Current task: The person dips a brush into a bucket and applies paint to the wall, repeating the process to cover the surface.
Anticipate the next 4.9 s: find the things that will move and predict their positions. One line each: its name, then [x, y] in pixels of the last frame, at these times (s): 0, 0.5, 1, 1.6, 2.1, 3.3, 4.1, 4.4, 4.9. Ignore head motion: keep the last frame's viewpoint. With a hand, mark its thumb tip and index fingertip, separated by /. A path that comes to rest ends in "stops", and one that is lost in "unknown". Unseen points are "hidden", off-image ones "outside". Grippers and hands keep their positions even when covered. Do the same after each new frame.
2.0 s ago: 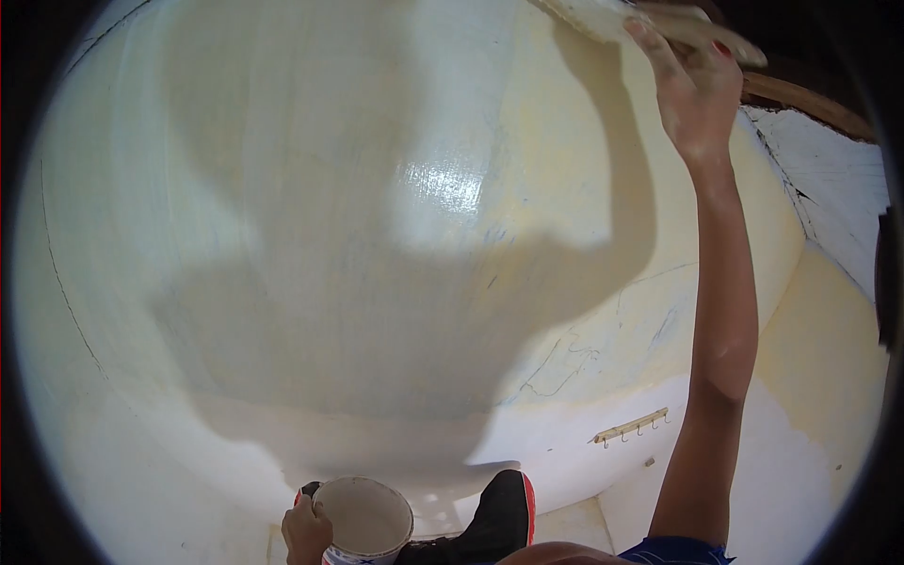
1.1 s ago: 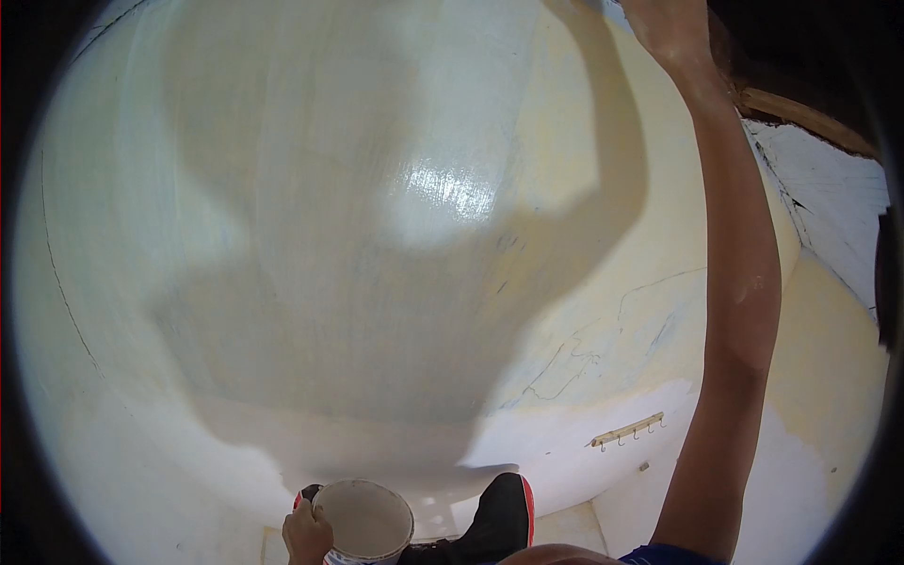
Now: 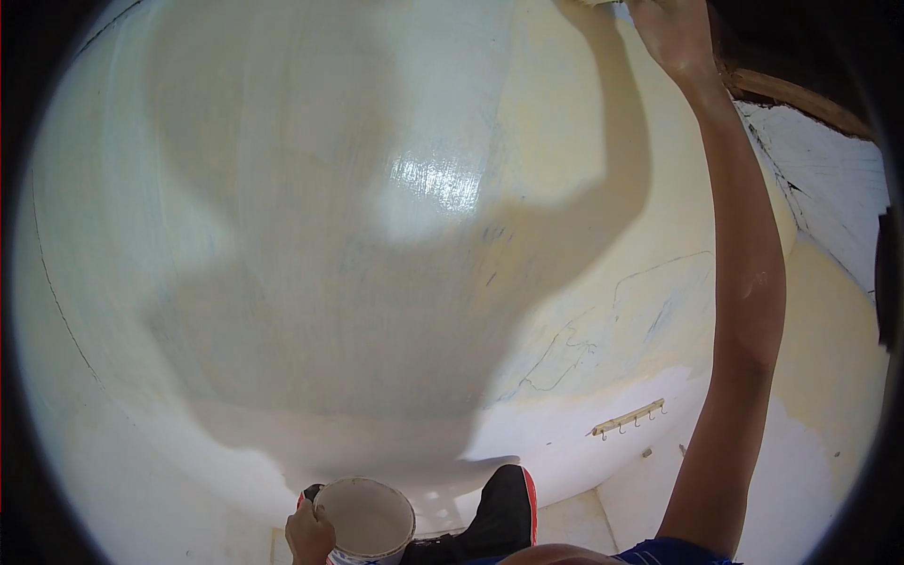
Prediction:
wide paintbrush with wooden handle: hidden hidden hidden [644, 16] [625, 41] hidden [553, 184] [535, 247] [504, 341]
right hand: outside outside outside outside [635, 29]/[642, 32] [595, 11]/[596, 5] [542, 189]/[545, 174] [605, 49]/[592, 31] [500, 353]/[493, 342]

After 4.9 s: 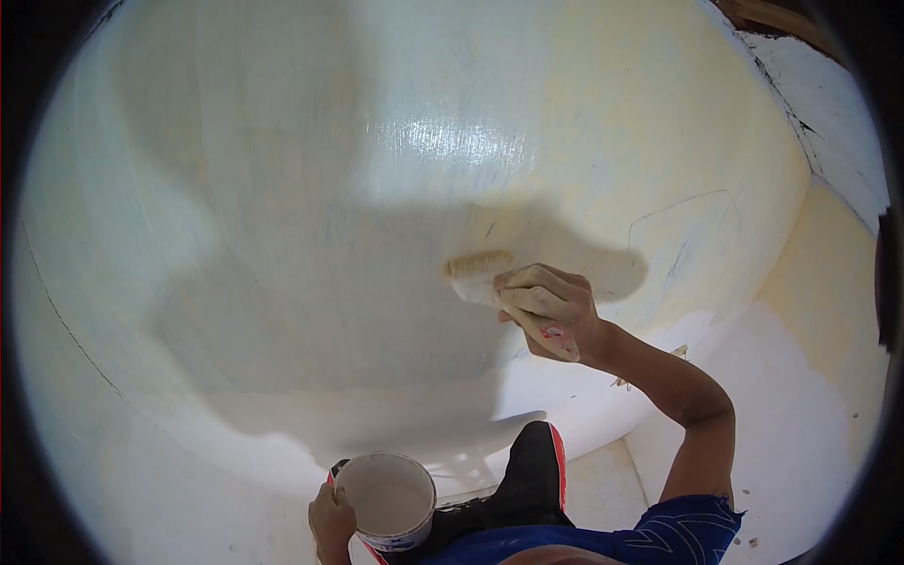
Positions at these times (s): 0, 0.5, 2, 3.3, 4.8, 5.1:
wide paintbrush with wooden handle: [508, 297] hidden [499, 333] [532, 269] [569, 194] [502, 374]
right hand: [506, 309]/[496, 298] outside [489, 342]/[495, 339] [530, 278]/[525, 275] [558, 201]/[564, 189] [495, 385]/[501, 382]

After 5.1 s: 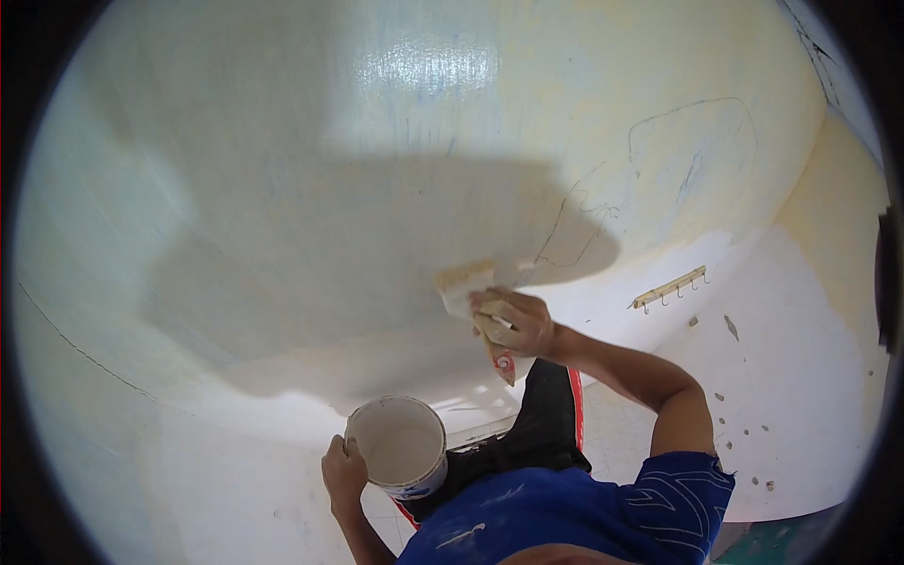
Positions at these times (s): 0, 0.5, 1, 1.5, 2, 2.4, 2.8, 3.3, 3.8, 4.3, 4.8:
wide paintbrush with wooden handle: [483, 312] [554, 167] [521, 302] [571, 208] [566, 39] [507, 280] [414, 404] [374, 448] [368, 443] [367, 441] [410, 405]
right hand: [478, 324]/[481, 322] [575, 168]/[548, 152] [509, 316]/[518, 310] [574, 211]/[557, 205] [571, 47]/[564, 26] [505, 292]/[505, 280] [414, 410]/[414, 399] [385, 454]/[381, 452] [383, 449]/[368, 448] [376, 450]/[368, 442] [413, 386]/[409, 389]

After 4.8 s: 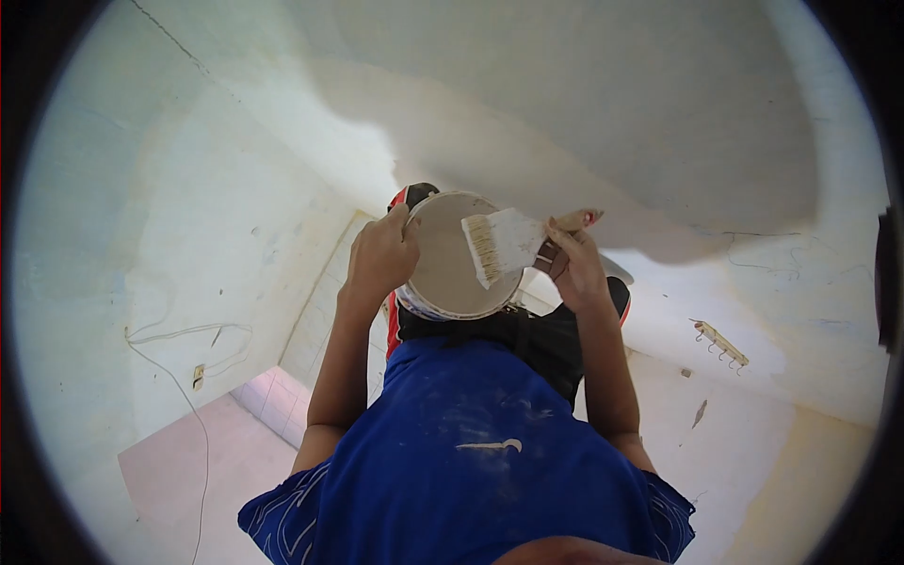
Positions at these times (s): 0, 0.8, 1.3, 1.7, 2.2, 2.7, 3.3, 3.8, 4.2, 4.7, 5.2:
wide paintbrush with wooden handle: [525, 239] [545, 242] [544, 241] [546, 252] [544, 251] [546, 247] [548, 239] [562, 241] [872, 320] hidden hidden
left hand: [416, 221]/[403, 232] [420, 222]/[404, 236] [422, 222]/[404, 236] [422, 220]/[408, 234] [424, 221]/[409, 235] [423, 220]/[405, 236] [423, 222]/[403, 238] [424, 219]/[406, 233] [430, 221]/[414, 229] [432, 220]/[423, 222] [429, 219]/[421, 219]
right hand: [549, 225]/[535, 222] [573, 234]/[553, 230] [572, 237]/[557, 232] [567, 251]/[559, 245] [566, 246]/[556, 242] [565, 246]/[556, 240] [572, 236]/[562, 232] [586, 242]/[577, 242] unknown

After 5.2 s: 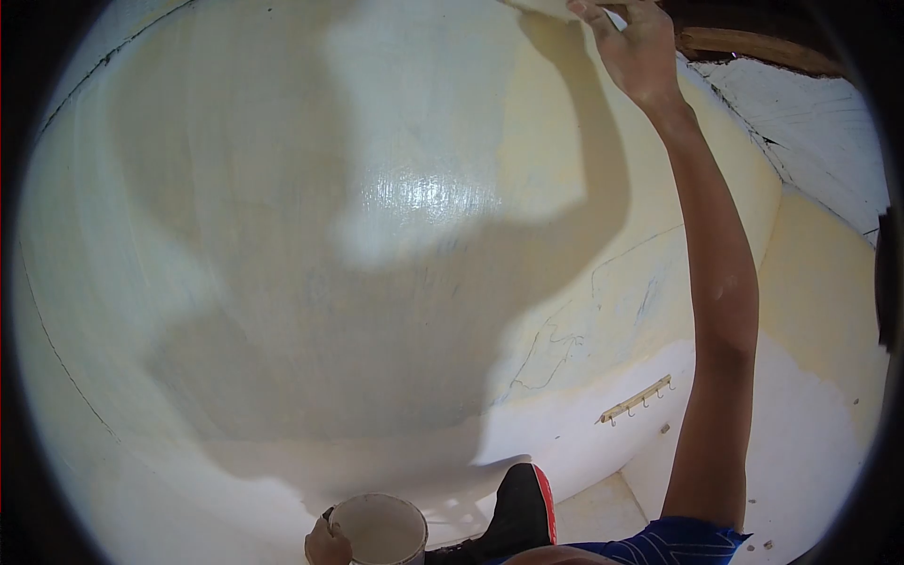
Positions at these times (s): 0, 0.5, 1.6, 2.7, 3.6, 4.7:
wide paintbrush with wooden handle: [572, 6] [570, 12] hidden [554, 178] [547, 216] [521, 359]
right hand: [579, 0]/outside outside outside/[598, 1] [561, 201]/[552, 186] [542, 232]/[542, 202] [516, 367]/[516, 355]

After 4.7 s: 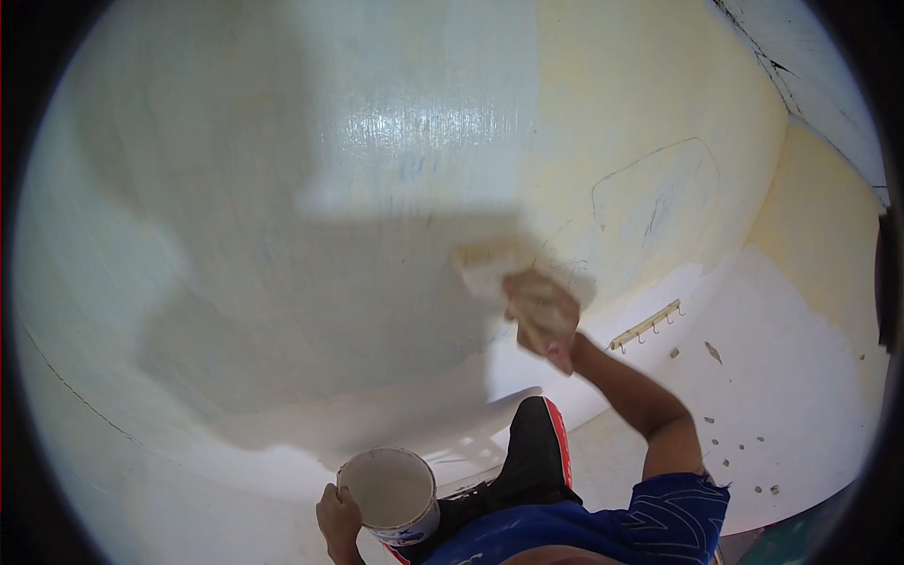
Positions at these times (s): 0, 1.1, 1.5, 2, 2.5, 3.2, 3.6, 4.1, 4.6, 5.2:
wide paintbrush with wooden handle: [516, 294] [504, 368] [579, 63] hidden hidden [600, 20] outside outside outside outside
right hand: [511, 303]/[509, 290] [500, 374]/[500, 367] [580, 70]/[583, 56] outside outside [597, 29]/[595, 6] outside outside outside outside

